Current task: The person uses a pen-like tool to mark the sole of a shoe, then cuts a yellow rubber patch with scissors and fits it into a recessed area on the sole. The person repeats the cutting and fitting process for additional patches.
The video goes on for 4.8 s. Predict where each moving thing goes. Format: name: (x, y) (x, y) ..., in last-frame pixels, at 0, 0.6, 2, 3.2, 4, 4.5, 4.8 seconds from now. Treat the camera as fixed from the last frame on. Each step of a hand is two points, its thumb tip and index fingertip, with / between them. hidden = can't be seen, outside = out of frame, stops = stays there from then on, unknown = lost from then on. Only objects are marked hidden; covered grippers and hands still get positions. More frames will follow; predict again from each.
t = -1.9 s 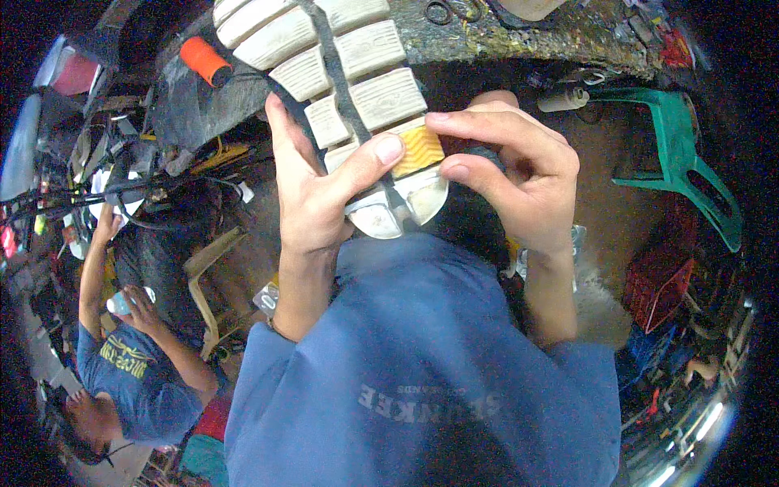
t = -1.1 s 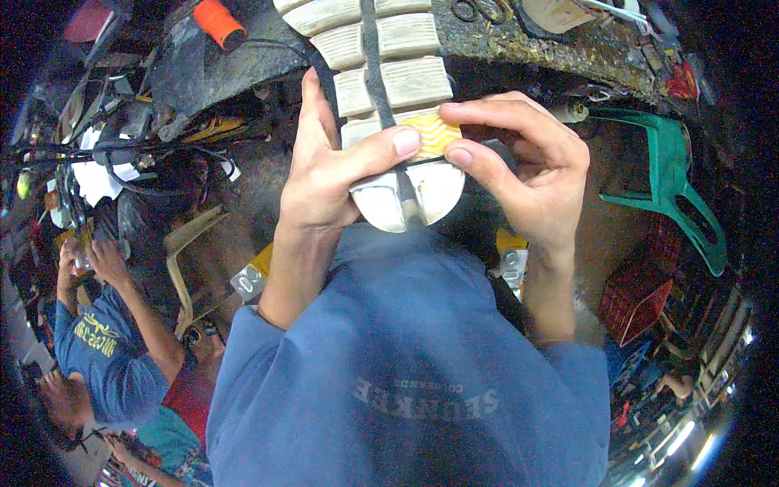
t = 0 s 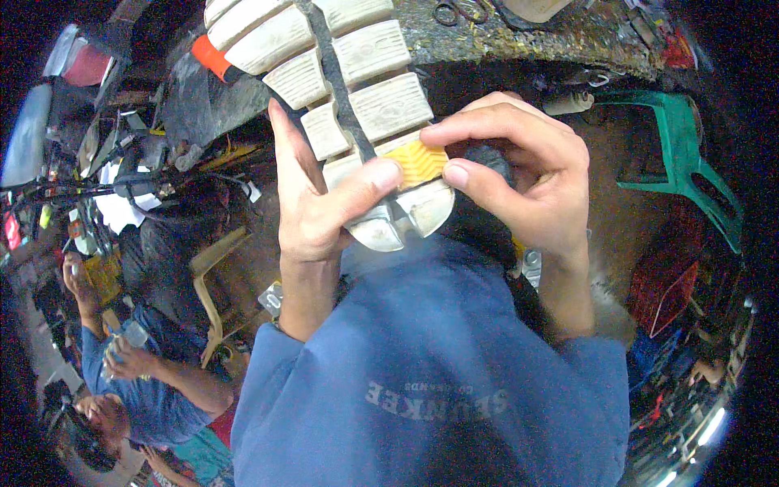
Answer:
sneaker with white segmented sole: (341, 97) (339, 100) (341, 87) (335, 76) (334, 83) (327, 87) (321, 87)
yellow ribbed rubber patch: (416, 163) (412, 163) (409, 136) (453, 108) (423, 120) (417, 126) (414, 131)
left hand: (385, 168)/(320, 70) (393, 174)/(312, 72) (372, 136)/(309, 76) (391, 125)/(300, 76) (386, 128)/(301, 78) (398, 139)/(299, 81) (411, 150)/(300, 82)
right hand: (451, 170)/(435, 133) (449, 171)/(433, 134) (436, 149)/(424, 113) (447, 127)/(465, 80) (426, 120)/(444, 95) (417, 138)/(438, 116) (424, 141)/(440, 123)

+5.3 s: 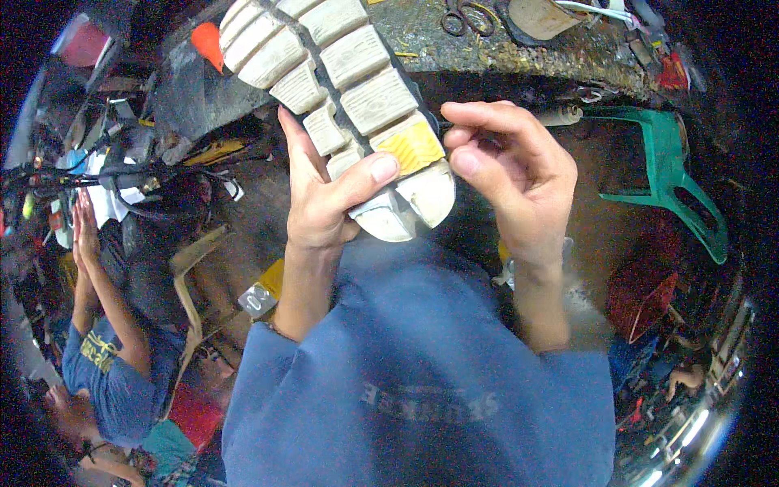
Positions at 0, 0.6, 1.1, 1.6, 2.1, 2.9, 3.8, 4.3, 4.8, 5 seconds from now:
sneaker with white segmented sole: (338, 97) (347, 95) (354, 107) (340, 83) (334, 91) (306, 76) (326, 81) (490, 37) (504, 20) (460, 27)
yellow ribbed rubber patch: (410, 147) (423, 162) (434, 158) (459, 177) (445, 176) (438, 189) hidden hidden hidden hidden
left hand: (390, 161)/(321, 75) (383, 172)/(331, 77) (406, 163)/(346, 77) (442, 197)/(264, 92) (425, 187)/(305, 79) (413, 202)/(327, 96) (431, 175)/(269, 108) (539, 183)/(404, 39) (499, 221)/(505, 193) (457, 240)/(474, 211)
right hand: (450, 158)/(447, 115) (458, 174)/(457, 150) (459, 170)/(455, 146) (477, 178)/(480, 161) (473, 182)/(474, 165) (460, 187)/(465, 165) (450, 132)/(454, 127) (548, 132)/(502, 114) (532, 169)/(493, 123) (509, 175)/(477, 114)

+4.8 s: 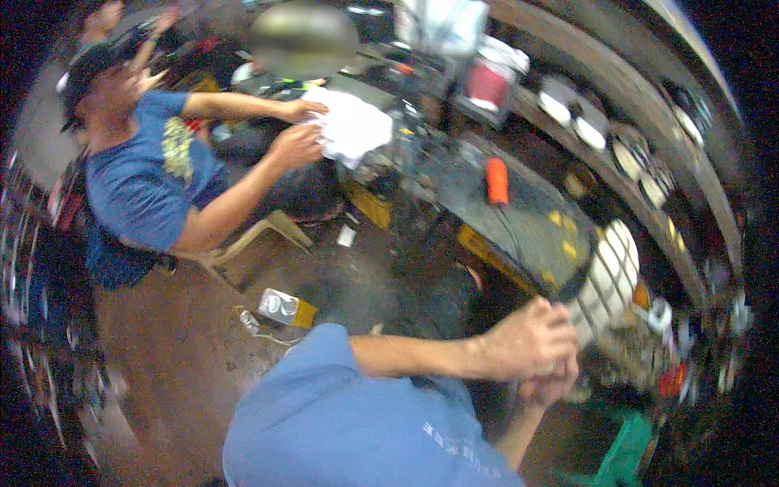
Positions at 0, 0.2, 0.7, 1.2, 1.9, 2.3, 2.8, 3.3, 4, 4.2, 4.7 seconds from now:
sneaker with white segmented sole: (602, 290) (587, 283) (574, 290) (580, 299) (569, 295) (562, 302) (627, 412) (619, 408) (607, 413) (606, 412) (569, 350)
yellow ribbed rubber patch: hidden hidden (579, 333) (584, 330) (572, 324) (562, 306) (559, 310) (676, 239) (670, 223) (688, 242) hidden
left hand: (550, 363)/(562, 350) (538, 354)/(555, 344) (553, 332)/(574, 325) (558, 333)/(579, 322) (550, 331)/(568, 315) (548, 313)/(555, 292) (549, 312)/(557, 305) (673, 236)/(674, 226) (683, 215)/(682, 207) (671, 263)/(669, 264) (581, 329)/(576, 313)
right hand: (568, 358)/(563, 332) (562, 350)/(564, 321) (574, 335)/(573, 309) (573, 337)/(577, 315) (563, 337)/(568, 316) (557, 349)/(559, 325) (587, 457)/(606, 423) (585, 455)/(600, 427) (578, 461)/(590, 433) (577, 460)/(589, 428) (568, 418)/(559, 378)

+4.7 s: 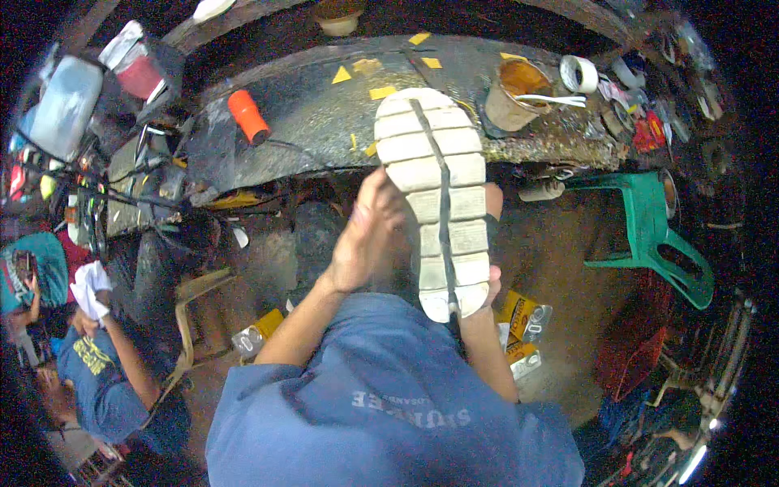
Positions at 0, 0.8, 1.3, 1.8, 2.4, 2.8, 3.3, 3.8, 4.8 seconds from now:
sneaker with white segmented sole: (438, 195) (534, 208) (521, 211) (500, 211) (431, 229) (401, 250) (403, 259) (387, 252) (397, 252)
yellow rectangular rubber patch: (382, 91) (382, 91) (382, 91) (404, 88) (401, 167) (381, 195) (413, 225) (384, 248) (413, 123)
yellow rubber offcut with thin tail: (371, 149) (382, 142) hidden hidden (344, 107) stops
left hand: (371, 204)/(391, 164) (375, 146)/(371, 137) (354, 93)/(350, 82) (392, 95)/(385, 84) (380, 156)/(395, 146) (383, 184)/(396, 176) (379, 206)/(402, 175) (353, 256)/(379, 164) (377, 254)/(365, 172)
right hand: (491, 274)/(458, 226) (551, 309)/(527, 244) (541, 309)/(520, 248) (526, 295)/(500, 248) (469, 284)/(440, 247) (445, 248)/(443, 239) (449, 202)/(446, 197) (414, 246)/(410, 249) (431, 114)/(437, 115)

